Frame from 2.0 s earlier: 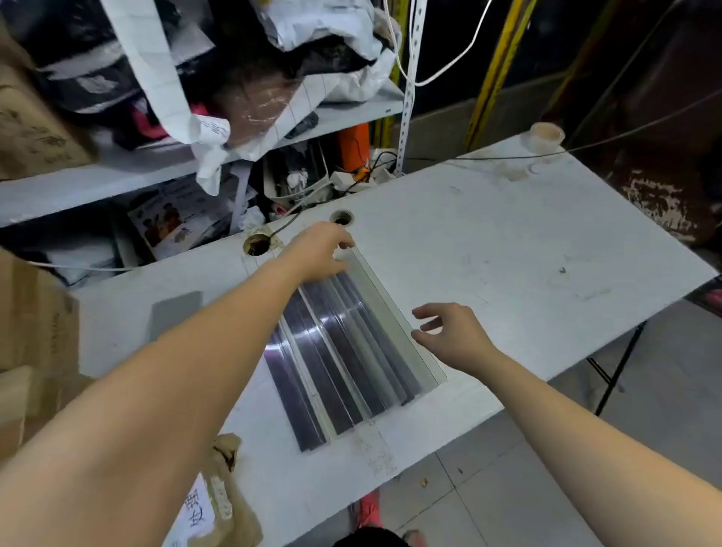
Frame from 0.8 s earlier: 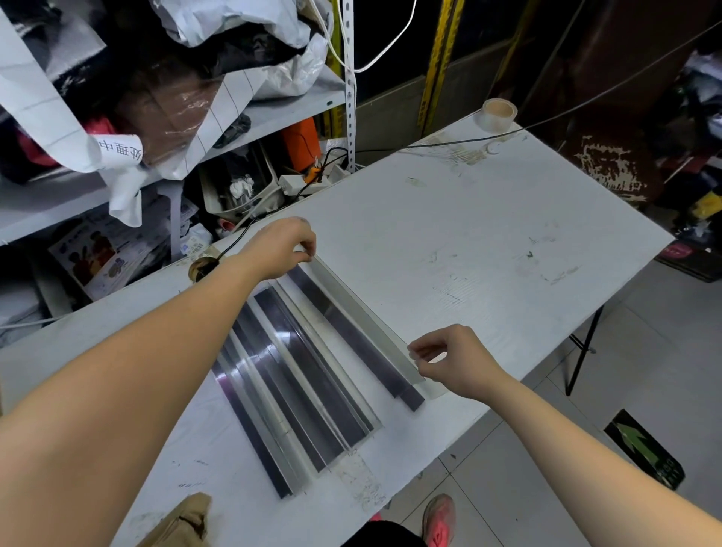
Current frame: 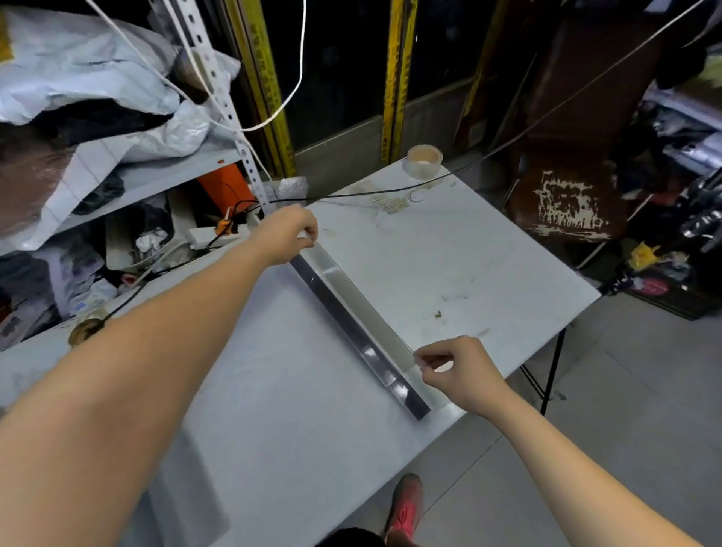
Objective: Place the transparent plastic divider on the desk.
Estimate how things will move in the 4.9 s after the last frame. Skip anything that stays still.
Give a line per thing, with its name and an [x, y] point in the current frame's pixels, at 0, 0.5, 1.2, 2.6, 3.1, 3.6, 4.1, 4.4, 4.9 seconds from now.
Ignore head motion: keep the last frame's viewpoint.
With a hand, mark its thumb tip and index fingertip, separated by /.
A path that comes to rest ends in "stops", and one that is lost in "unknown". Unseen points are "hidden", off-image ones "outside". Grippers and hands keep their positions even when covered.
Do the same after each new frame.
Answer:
clear plastic divider with black strip: [364, 329] [424, 287] [429, 271] stops
clear plastic divider with black strip: [194, 479] [194, 479] [194, 479] [194, 479] [194, 479] [169, 447] [188, 434] [228, 414] [326, 354]
left hand: [311, 242]/[313, 241] [378, 209]/[380, 207] [392, 198]/[395, 195] [105, 418]/[80, 384] [86, 407]/[90, 379] [106, 388]/[108, 386] [119, 353]/[117, 350] [161, 319]/[160, 316] [275, 261]/[276, 258]
right hand: [425, 369]/[413, 362] [484, 320]/[471, 310] [487, 305]/[477, 294] [266, 381]/[255, 330] [155, 442]/[164, 395] [171, 477]/[164, 449] [217, 473]/[204, 448] [264, 461]/[246, 440] [380, 390]/[351, 381]

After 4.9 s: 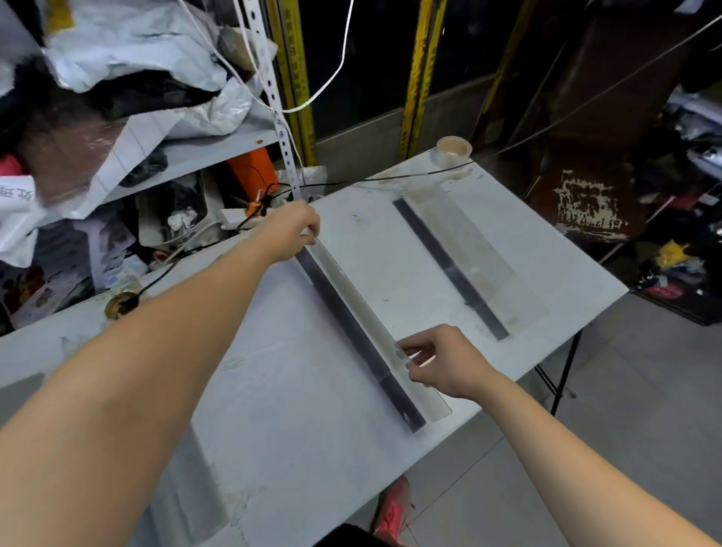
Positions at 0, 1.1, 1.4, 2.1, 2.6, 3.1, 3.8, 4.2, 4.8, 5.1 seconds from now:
clear plastic divider with black strip: [363, 333] [387, 303] stops
clear plastic divider with black strip: [190, 479] [190, 479] [190, 479] [190, 479] [190, 479] [190, 479] [178, 439] [223, 419] [300, 370] [302, 359]
left hand: [316, 240]/[317, 237] [350, 221]/[356, 206] [323, 223]/[319, 194] [100, 388]/[60, 373] [45, 452]/[16, 430] [90, 411]/[87, 394] [125, 369]/[127, 369] [178, 326]/[178, 322] [256, 282]/[254, 275] [258, 271]/[259, 259]
right hand: [423, 367]/[395, 358] [429, 340]/[420, 320] [412, 322]/[417, 276] [269, 385]/[266, 318] [139, 461]/[147, 394] [145, 481]/[166, 431] [214, 499]/[198, 467] [271, 477]/[251, 448] [351, 423]/[330, 394] [353, 411]/[333, 382]

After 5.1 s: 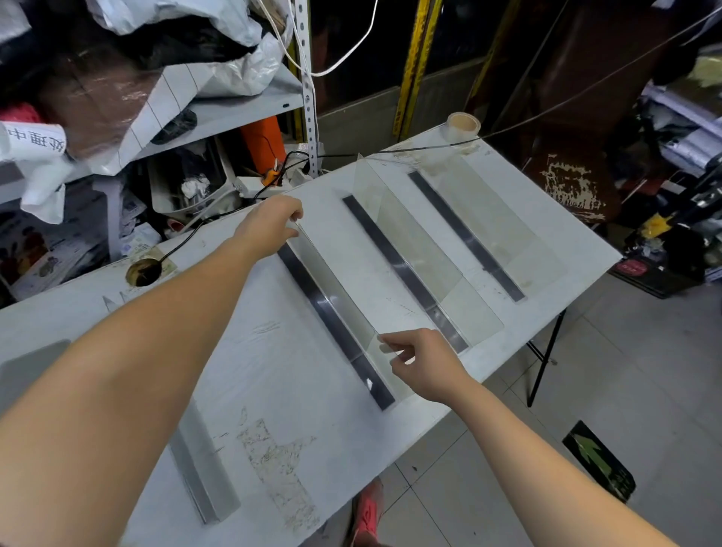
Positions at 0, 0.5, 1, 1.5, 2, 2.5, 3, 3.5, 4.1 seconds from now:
clear plastic divider with black strip: [341, 319] [339, 315] [328, 311] stops
clear plastic divider with black strip: [196, 451] [196, 451] [196, 451] [196, 451] [196, 451] [181, 424] [191, 400] [226, 390] [239, 377]
left hand: [294, 234]/[295, 222] [294, 231]/[296, 215] [222, 241]/[204, 221] [60, 341]/[33, 314] [90, 378]/[81, 340] [112, 372]/[115, 365] [118, 341]/[116, 340] [163, 305]/[151, 290] [176, 287]/[167, 274]
right hand: [405, 359]/[381, 335] [394, 356]/[379, 334] [316, 302]/[314, 262] [184, 332]/[173, 281] [150, 417]/[156, 364] [175, 435]/[187, 402] [222, 462]/[205, 431] [253, 442]/[230, 425] [257, 437]/[236, 419]

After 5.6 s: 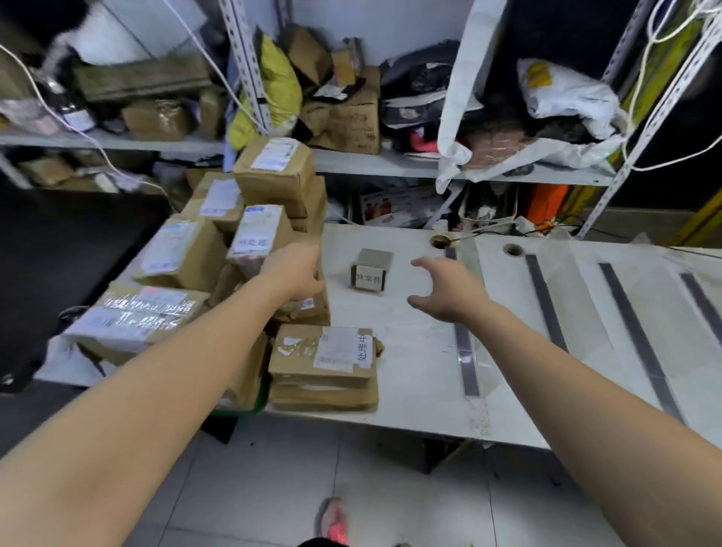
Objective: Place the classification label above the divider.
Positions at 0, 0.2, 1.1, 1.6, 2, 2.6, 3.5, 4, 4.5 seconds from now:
label stand reading 异常件: [369, 277] [369, 277] [369, 277] [371, 272] [399, 258] [419, 252] [513, 249] [548, 255] [530, 251]
label stand reading 待处理: hidden hidden hidden hidden [370, 277] [375, 253] [432, 246] [435, 262] [428, 251]
left hand: [323, 283]/[316, 263] [317, 291]/[310, 275] [353, 265]/[347, 257] [357, 267]/[351, 258] [366, 271]/[366, 268] [370, 247]/[372, 249] [429, 241]/[429, 243] [430, 254]/[430, 254] [420, 245]/[418, 252]
right hand: [409, 297]/[414, 259] [396, 301]/[399, 264] [382, 273]/[381, 259] [380, 267]/[378, 268] [411, 255]/[407, 259] [430, 250]/[426, 250] [528, 247]/[528, 239] [558, 252]/[557, 244] [542, 250]/[539, 243]

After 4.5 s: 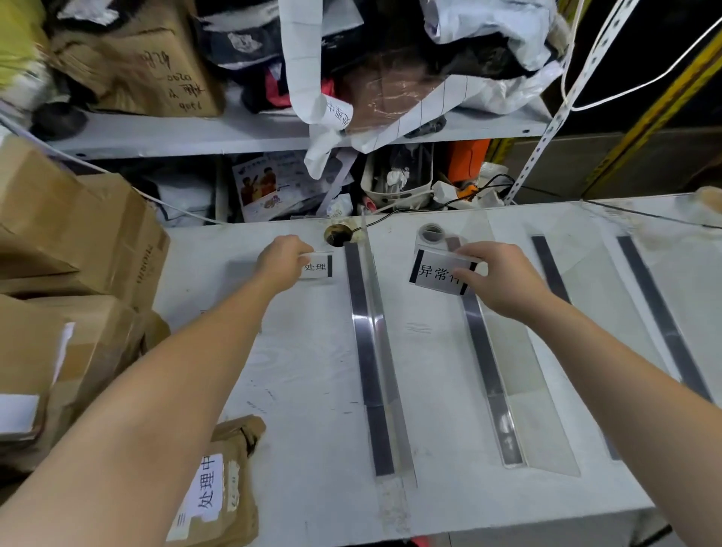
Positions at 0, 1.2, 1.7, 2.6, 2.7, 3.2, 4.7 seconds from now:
label stand reading 异常件: [442, 272] [563, 266] outside [621, 264] [620, 269] [630, 272] [630, 272]
left hand: [302, 257]/[301, 267] [447, 226]/[426, 211] [596, 239]/[562, 215] [538, 237]/[512, 215] [536, 238]/[512, 217] [547, 247]/[519, 217] [169, 423]/[134, 364]
right hand: [458, 268]/[455, 253] [591, 259]/[583, 245] outside [635, 262]/[622, 258] [634, 266]/[621, 260] [639, 253]/[633, 229] [289, 365]/[287, 319]

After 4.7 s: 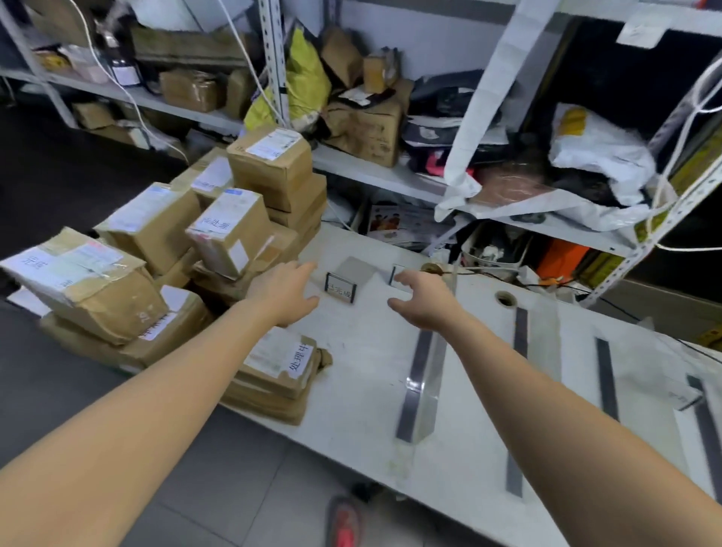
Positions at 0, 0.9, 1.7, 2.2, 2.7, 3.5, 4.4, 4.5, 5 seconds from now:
label stand reading 已完成: [341, 289] [342, 289] [357, 268] [357, 276] [392, 252] [469, 268] [452, 259] stops
label stand reading 处理中: hidden hidden [358, 252] [376, 275] [451, 275] [510, 310] [480, 304] [480, 303] [485, 308]
left hand: [318, 293]/[315, 258] [330, 280]/[327, 260] [343, 259]/[348, 250] [345, 267]/[345, 256] [384, 240]/[387, 236] [461, 255]/[469, 254] [447, 245]/[451, 243] [447, 244]/[451, 242] [453, 247]/[456, 244]
right hand: [391, 299]/[398, 278] [360, 286]/[357, 289] [372, 260]/[372, 256] [381, 280]/[384, 275] [473, 285]/[475, 280] [524, 317]/[529, 313] [492, 309]/[492, 306] [493, 307]/[493, 306] [498, 308]/[501, 306]

